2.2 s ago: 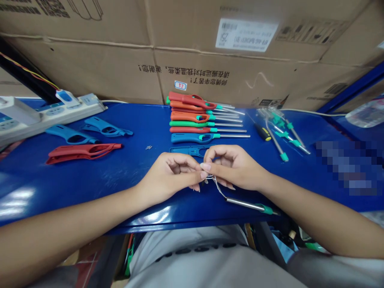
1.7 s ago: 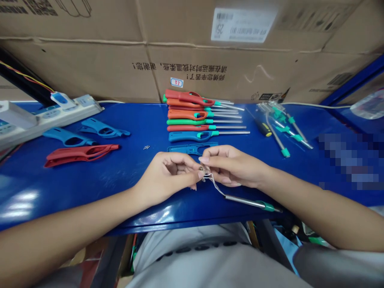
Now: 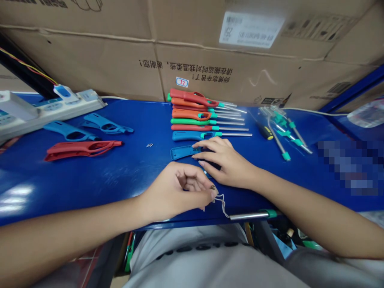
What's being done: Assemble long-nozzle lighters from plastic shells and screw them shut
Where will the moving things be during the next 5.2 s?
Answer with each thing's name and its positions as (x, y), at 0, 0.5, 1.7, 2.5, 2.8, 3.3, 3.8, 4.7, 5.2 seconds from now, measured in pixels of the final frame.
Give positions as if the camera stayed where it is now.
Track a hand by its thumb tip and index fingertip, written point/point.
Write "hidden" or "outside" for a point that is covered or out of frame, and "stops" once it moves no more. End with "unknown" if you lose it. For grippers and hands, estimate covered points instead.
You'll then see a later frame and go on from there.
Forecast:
metal lighter nozzle with green collar, white wires and igniter: (241, 216) (242, 212) (243, 210) (241, 201) (241, 203) (240, 204) (239, 206) (235, 207) (234, 205)
tiny metal cap: (205, 172) (200, 160) (201, 155) (211, 168) (210, 170) (210, 173) stops
left hand: (219, 199)/(213, 195) (218, 194)/(214, 190) (216, 191)/(212, 189) (216, 183)/(212, 179) (215, 182)/(211, 183) (216, 183)/(211, 184) (216, 183)/(209, 184) (213, 184)/(209, 184) (211, 182)/(206, 182)
right hand: (201, 163)/(192, 160) (200, 159)/(203, 159) (201, 155)/(200, 154) (215, 168)/(213, 166) (215, 170)/(211, 172) (213, 173)/(209, 174) (212, 174)/(209, 176) (213, 175)/(201, 175) (213, 176)/(206, 174)

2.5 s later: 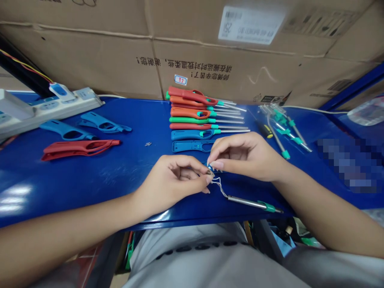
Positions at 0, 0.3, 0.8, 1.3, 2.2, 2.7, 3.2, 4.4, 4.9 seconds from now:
metal lighter nozzle with green collar, white wires and igniter: (239, 201) (240, 203) (239, 204) (238, 205) (233, 207) (233, 205) (234, 204) stops
right hand: (214, 167)/(211, 165) (214, 169)/(210, 171) (212, 172)/(208, 174) (210, 173)/(207, 175) (211, 174)/(199, 174) (212, 175)/(204, 174) (210, 182)/(207, 175) (212, 172)/(210, 175) (211, 170)/(208, 172)

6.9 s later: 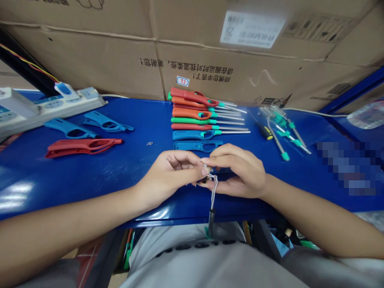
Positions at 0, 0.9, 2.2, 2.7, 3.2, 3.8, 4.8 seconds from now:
metal lighter nozzle with green collar, white wires and igniter: (212, 214) (214, 215) (216, 214) (216, 215) (216, 216) (213, 199) (230, 161)
left hand: (211, 172)/(209, 172) (214, 175)/(217, 174) (214, 167)/(215, 173) (217, 172)/(214, 175) (215, 171)/(214, 175) (205, 150)/(207, 156) (202, 151)/(203, 146)
right hand: (203, 182)/(201, 164) (208, 178)/(210, 161) (207, 182)/(206, 162) (205, 184)/(204, 164) (203, 185)/(206, 166) (210, 160)/(198, 139) (242, 173)/(240, 167)

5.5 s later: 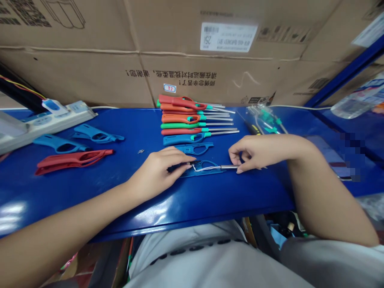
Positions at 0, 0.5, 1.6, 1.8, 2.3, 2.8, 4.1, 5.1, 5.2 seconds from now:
metal lighter nozzle with green collar, white wires and igniter: (226, 167) (225, 167) (224, 167) (221, 165) (213, 165) (211, 167) (214, 166) stops
left hand: (191, 167)/(200, 161) (194, 167)/(201, 163) (195, 167)/(203, 165) (194, 166)/(200, 163) (192, 164)/(196, 161) (191, 163)/(195, 159) (189, 166)/(194, 165) (188, 173)/(193, 168) (189, 177)/(191, 169)
right hand: (239, 173)/(241, 168) (231, 170)/(241, 168) (231, 170)/(240, 169) (228, 169)/(236, 167) (211, 171)/(208, 167) (210, 172)/(210, 168) (209, 178)/(216, 174) (198, 163)/(195, 163) (197, 163)/(196, 163)

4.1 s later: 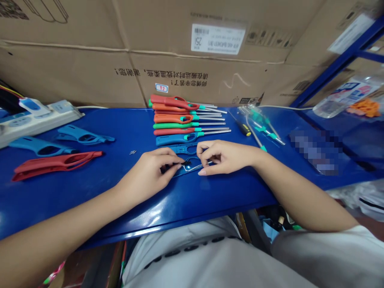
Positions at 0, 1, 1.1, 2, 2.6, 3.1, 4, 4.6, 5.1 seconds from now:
left hand: (183, 165)/(188, 164) (182, 173)/(187, 168) (183, 177)/(185, 169) (182, 174)/(187, 158) (184, 175)/(188, 166) (179, 176)/(183, 170) (175, 178)/(188, 173) stops
right hand: (202, 177)/(210, 173) (192, 163)/(189, 163) (191, 162)/(189, 163) (194, 162)/(195, 164) (198, 160)/(198, 162) (196, 162)/(197, 164) (198, 173)/(206, 172) (200, 167)/(200, 170) (201, 169)/(198, 174)

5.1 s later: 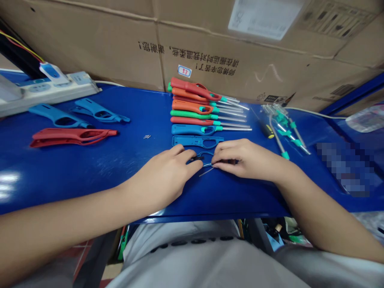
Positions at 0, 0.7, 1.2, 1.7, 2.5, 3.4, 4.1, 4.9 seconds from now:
metal lighter nozzle with green collar, white wires and igniter: (220, 163) (221, 165) (224, 164) (233, 161) stops
small green plastic trigger: hidden hidden hidden hidden hidden (244, 138) (236, 136) (232, 140)
left hand: (187, 169)/(199, 168) (187, 170)/(200, 168) (188, 174)/(201, 170) (183, 168)/(198, 167) (192, 168)/(201, 163) (197, 165)/(204, 157) stops
right hand: (217, 165)/(213, 170) (215, 168)/(211, 169) (214, 166)/(215, 170) (257, 121)/(253, 120) (281, 134)/(286, 134) (240, 138)/(248, 142) (237, 135)/(241, 134) (236, 146)/(240, 145)

